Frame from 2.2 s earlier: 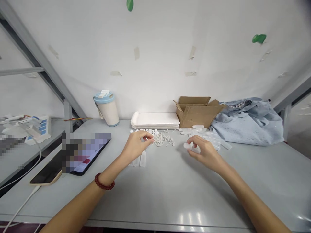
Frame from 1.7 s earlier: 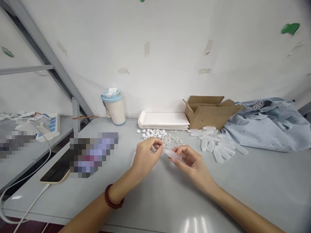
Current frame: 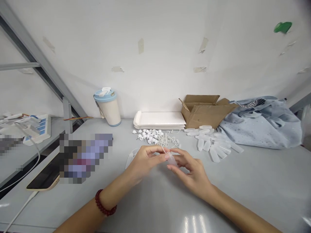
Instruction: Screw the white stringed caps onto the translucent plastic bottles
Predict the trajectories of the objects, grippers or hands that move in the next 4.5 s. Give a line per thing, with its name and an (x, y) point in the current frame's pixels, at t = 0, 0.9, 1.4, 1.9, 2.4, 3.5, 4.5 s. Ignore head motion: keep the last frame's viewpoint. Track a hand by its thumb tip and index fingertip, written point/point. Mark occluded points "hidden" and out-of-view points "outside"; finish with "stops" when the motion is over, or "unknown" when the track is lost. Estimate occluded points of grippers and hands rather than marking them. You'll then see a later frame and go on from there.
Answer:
translucent plastic bottle: (172, 160) (172, 159) (172, 159) (171, 163) (156, 166) (154, 165) (152, 165)
left hand: (169, 154)/(172, 155) (170, 163)/(174, 155) (172, 164)/(174, 156) (172, 165)/(174, 156) (155, 169)/(160, 162) (155, 175)/(158, 159) (151, 170)/(157, 161)
right hand: (170, 166)/(169, 151) (171, 156)/(172, 152) (173, 155)/(175, 152) (171, 157)/(172, 154) (164, 171)/(159, 162) (162, 177)/(156, 163) (162, 183)/(154, 166)

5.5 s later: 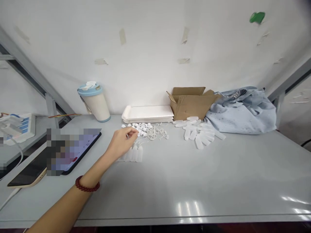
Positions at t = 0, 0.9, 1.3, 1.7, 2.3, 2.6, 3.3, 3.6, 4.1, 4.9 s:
translucent plastic bottle: hidden hidden (188, 137) (175, 136) (157, 151) (157, 148) (159, 147) (158, 149) (151, 154) (146, 160)
white stringed cap: hidden hidden (148, 125) (144, 134) (153, 147) (156, 143) (157, 142) (160, 143) (152, 147) hidden
left hand: (137, 134)/(138, 135) (165, 131)/(166, 134) (150, 117)/(150, 122) (142, 133)/(143, 134) (147, 144)/(154, 143) (147, 146)/(157, 145) (148, 148)/(158, 145) (154, 153)/(161, 142) (151, 158)/(155, 148) (145, 164)/(151, 156)

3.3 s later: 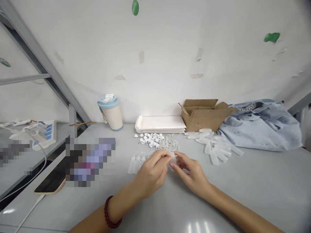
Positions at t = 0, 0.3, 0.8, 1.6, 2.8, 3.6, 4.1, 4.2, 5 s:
translucent plastic bottle: (173, 160) (173, 163) (165, 167) (160, 173) (161, 169) stops
white stringed cap: (172, 155) (174, 156) (165, 159) hidden hidden hidden (160, 160) stops
left hand: (164, 162)/(175, 160) (171, 167)/(177, 157) (165, 171)/(170, 161) (160, 178)/(166, 170) (158, 176)/(164, 163) (165, 154)/(167, 152) (169, 143)/(173, 142) (171, 140)/(173, 140) (175, 137)/(177, 140)
right hand: (173, 164)/(170, 154) (172, 162)/(169, 157) (168, 166)/(163, 164) (167, 174)/(162, 169) (167, 176)/(162, 171) (187, 150)/(185, 151) (193, 144)/(191, 146) (193, 144)/(192, 146) (197, 141)/(195, 143)

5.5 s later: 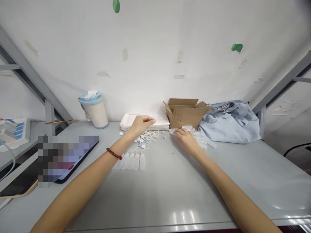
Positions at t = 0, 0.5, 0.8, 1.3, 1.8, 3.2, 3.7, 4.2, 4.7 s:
translucent plastic bottle: hidden (175, 136) (174, 138) (153, 151) (155, 151) (151, 154) stops
white stringed cap: (155, 122) (144, 144) (142, 147) (147, 149) (144, 150) (151, 151) (152, 152) (153, 149) (156, 147)
left hand: (156, 121)/(156, 122) (147, 137)/(146, 139) (144, 145)/(143, 149) (146, 149)/(145, 155) (144, 150)/(139, 157) (150, 152)/(153, 153) (149, 155)/(151, 158) (149, 156)/(154, 149) (156, 163)/(157, 149)
right hand: (180, 137)/(174, 134) (182, 137)/(174, 135) (181, 138)/(173, 137) (155, 155)/(153, 151) (158, 155)/(153, 143) (155, 159)/(149, 149) (157, 159)/(154, 152) (153, 154)/(154, 154) (155, 152)/(150, 150)

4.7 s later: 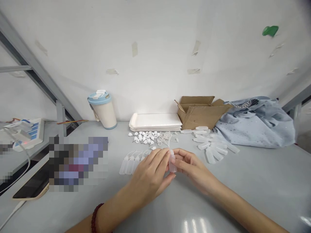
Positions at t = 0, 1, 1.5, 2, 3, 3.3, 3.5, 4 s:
translucent plastic bottle: (173, 164) (170, 167) (162, 165) (161, 168) (164, 168) (161, 169) stops
white stringed cap: (172, 153) (169, 158) (162, 157) hidden hidden hidden hidden hidden
left hand: (172, 171)/(174, 155) (172, 173)/(172, 160) (163, 172)/(165, 161) (161, 173)/(165, 164) (161, 177)/(166, 163) (165, 171)/(167, 158) (165, 153)/(167, 149) (181, 141)/(180, 142)
right hand: (171, 158)/(165, 155) (167, 162)/(159, 159) (169, 167)/(162, 161) (168, 169)/(161, 164) (167, 173)/(162, 164) (175, 156)/(171, 153) (185, 145)/(179, 142) (199, 137)/(192, 134)

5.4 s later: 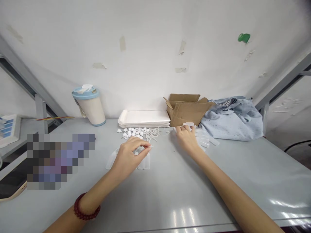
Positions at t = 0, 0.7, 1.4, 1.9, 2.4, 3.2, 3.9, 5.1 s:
translucent plastic bottle: (178, 131) (155, 153) (159, 150) (160, 150) (158, 158) (154, 161) stops
white stringed cap: (150, 148) (150, 147) (155, 145) (158, 145) (157, 149) (154, 153) stops
left hand: (149, 148)/(150, 149) (147, 146)/(150, 146) (149, 151)/(158, 145) (151, 155)/(159, 147) (157, 162)/(161, 150) (152, 166)/(156, 157) (152, 168)/(156, 157) (155, 135)/(158, 137)
right hand: (179, 133)/(176, 132) (156, 157)/(151, 147) (159, 154)/(155, 142) (159, 152)/(157, 143) (157, 156)/(156, 144) (155, 160)/(153, 148) (157, 159)/(153, 150) (187, 132)/(185, 126)

